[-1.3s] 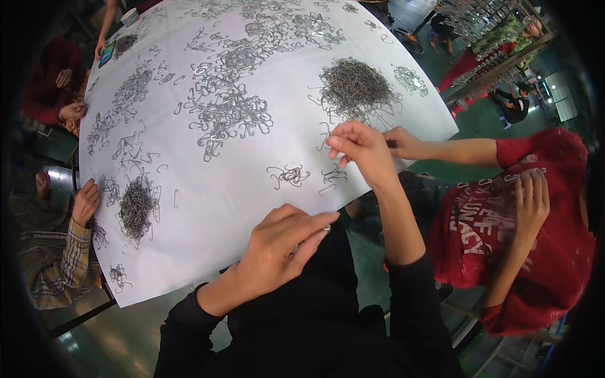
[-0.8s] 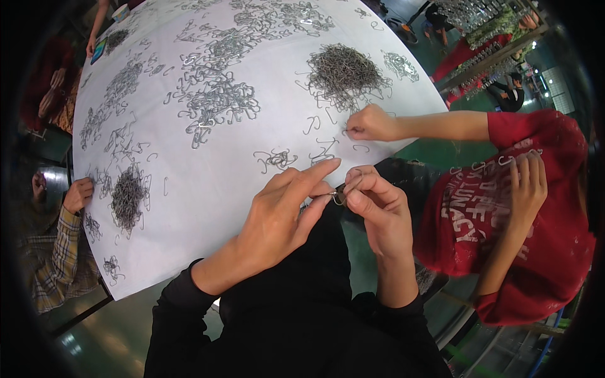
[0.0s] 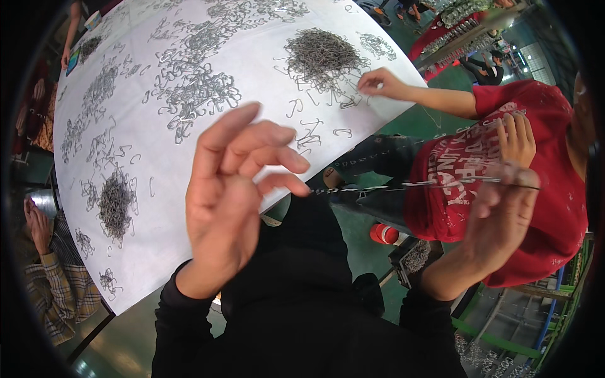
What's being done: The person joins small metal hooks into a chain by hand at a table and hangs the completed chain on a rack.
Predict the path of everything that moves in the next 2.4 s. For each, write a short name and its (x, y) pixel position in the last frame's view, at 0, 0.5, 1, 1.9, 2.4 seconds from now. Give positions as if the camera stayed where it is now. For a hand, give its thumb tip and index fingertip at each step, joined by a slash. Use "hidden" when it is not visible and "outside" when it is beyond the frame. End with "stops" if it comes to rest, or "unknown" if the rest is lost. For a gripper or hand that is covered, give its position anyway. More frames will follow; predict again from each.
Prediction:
chain of small metal hooks: (402, 186) hidden hidden outside outside
left hand: (235, 190)/(251, 101) (68, 307)/(104, 126) (374, 160)/(448, 100) (315, 171)/(320, 163) (314, 164)/(319, 159)

